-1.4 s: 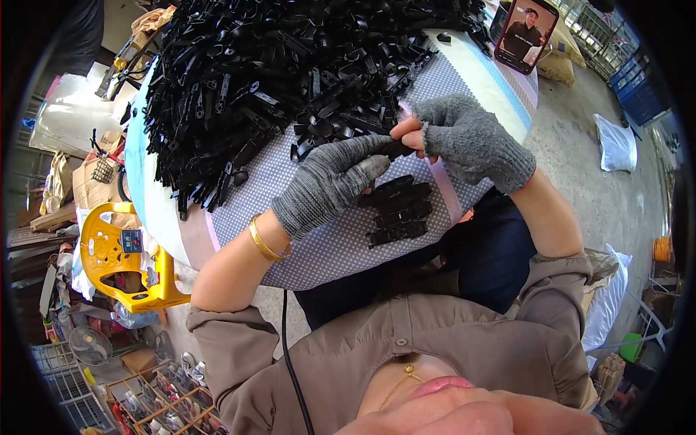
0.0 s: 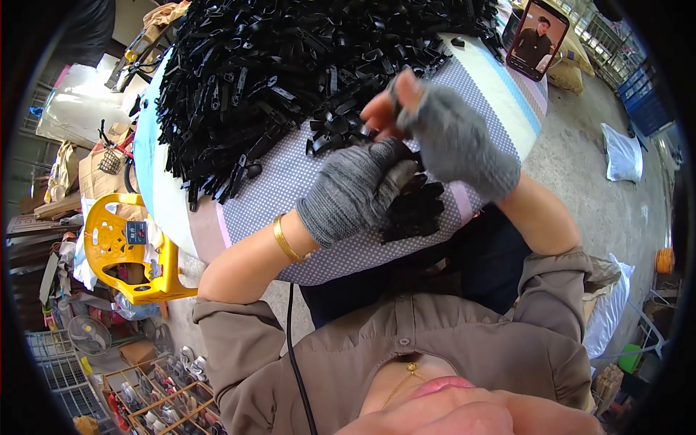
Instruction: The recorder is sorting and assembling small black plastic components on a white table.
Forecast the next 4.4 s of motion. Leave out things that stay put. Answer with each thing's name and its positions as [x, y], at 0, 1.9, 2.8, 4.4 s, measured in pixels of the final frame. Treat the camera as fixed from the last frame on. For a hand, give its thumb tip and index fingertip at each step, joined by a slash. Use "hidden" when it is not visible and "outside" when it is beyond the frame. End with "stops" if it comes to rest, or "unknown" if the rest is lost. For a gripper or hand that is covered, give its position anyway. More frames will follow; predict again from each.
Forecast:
black plastic strap: hidden [394, 134] [409, 167] [407, 187]
left hand: [408, 174]/[406, 162] [390, 151]/[394, 134] [402, 174]/[391, 165] [388, 158]/[392, 144]
right hand: [396, 84]/[375, 124] [412, 123]/[404, 120] [398, 95]/[401, 83] [413, 134]/[400, 128]

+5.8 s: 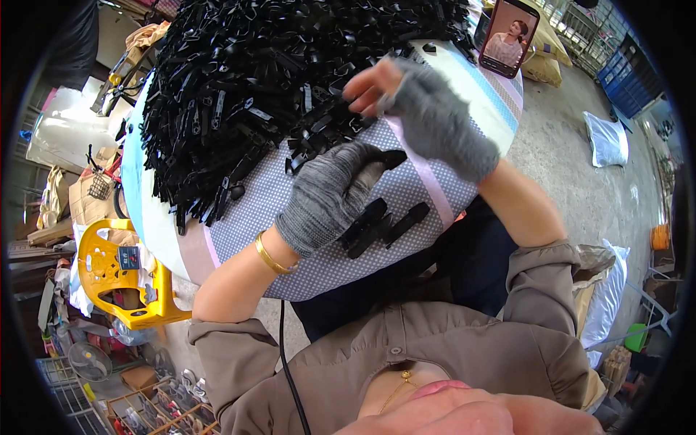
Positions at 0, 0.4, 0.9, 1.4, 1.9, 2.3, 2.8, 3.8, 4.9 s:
black plastic strap: [389, 159] [406, 201] [391, 194] [391, 194] [391, 194] [391, 194] [391, 194] [391, 194] hidden
black plastic strap: hidden hidden [382, 129] [380, 175] [383, 165] [382, 158] [384, 149] [384, 155] [399, 193]
small black plastic buckle: hidden hidden hidden hidden [416, 122] [407, 124] [394, 129] hidden hidden
left hand: [385, 173]/[388, 161] [395, 200]/[396, 177] [373, 162]/[365, 121] [369, 178]/[370, 163] [371, 175]/[371, 162] [368, 170]/[374, 155] [370, 168]/[374, 149] [371, 164]/[377, 150] [387, 198]/[381, 179]
right hand: [382, 90]/[368, 93] [414, 89]/[406, 77] [398, 121]/[395, 108] [400, 126]/[398, 113] [420, 129]/[418, 111] [423, 130]/[420, 116] [399, 126]/[391, 123] [401, 145]/[392, 139] [426, 86]/[417, 66]

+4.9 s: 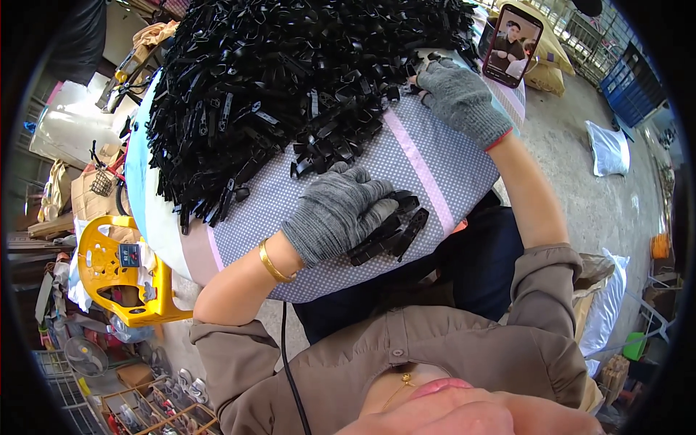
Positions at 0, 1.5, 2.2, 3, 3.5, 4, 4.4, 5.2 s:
black plastic strap: [398, 199] [384, 189] stops
black plastic strap: hidden [375, 161] [373, 152] [389, 177] [410, 192] stops
black plastic strap: hidden hidden hidden hidden hidden [326, 98] [375, 147] [371, 145]
left hand: [387, 204]/[381, 186] [368, 174]/[370, 162] [365, 160]/[370, 158] [395, 196]/[397, 183] [335, 123]/[331, 107] [329, 115]/[328, 97] [363, 163]/[371, 140] [360, 157]/[367, 143]
right hand: [426, 95]/[418, 76] [407, 129]/[412, 122] [390, 131]/[383, 129] [364, 125]/[350, 148] [373, 126]/[380, 116] [379, 133]/[378, 118] [386, 127]/[379, 127] [385, 134]/[391, 144]

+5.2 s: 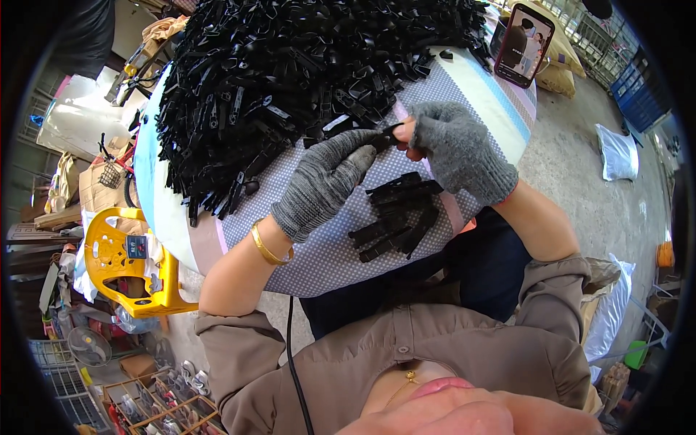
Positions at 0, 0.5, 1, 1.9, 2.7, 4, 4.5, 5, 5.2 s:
black plastic strap: [382, 141] [394, 172] [431, 185] [431, 185] [431, 185] hidden hidden hidden hidden
black plastic strap: hidden hidden hidden [373, 117] [410, 160] [432, 176] stops
black plastic strap: hidden hidden hidden hidden hidden [325, 99] [365, 129] [387, 140] [390, 139]
left hand: [370, 153]/[378, 140] [399, 182]/[404, 166] [400, 189]/[395, 161] [353, 128]/[357, 110] [391, 169]/[397, 159] [326, 106]/[315, 88] [357, 132]/[355, 120] [376, 157]/[378, 144] [374, 152]/[377, 141]
right hand: [396, 131]/[401, 141] [372, 108]/[350, 146] [379, 139]/[387, 132] [402, 107]/[396, 106] [396, 101]/[380, 132] [390, 124]/[399, 114] [404, 126]/[400, 118] [407, 124]/[394, 120] [409, 123]/[398, 119]

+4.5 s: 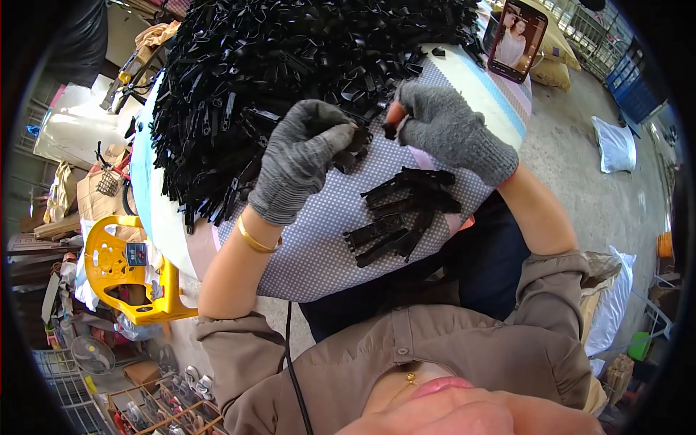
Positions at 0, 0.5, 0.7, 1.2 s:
black plastic strap: [357, 130] [380, 141] [383, 140] [379, 146]
left hand: [349, 134]/[347, 122] [370, 159]/[371, 145] [367, 154]/[370, 143] [367, 158]/[371, 149]
right hand: [397, 127]/[393, 118] [399, 124]/[386, 121] [402, 124]/[391, 119] [392, 133]/[383, 131]

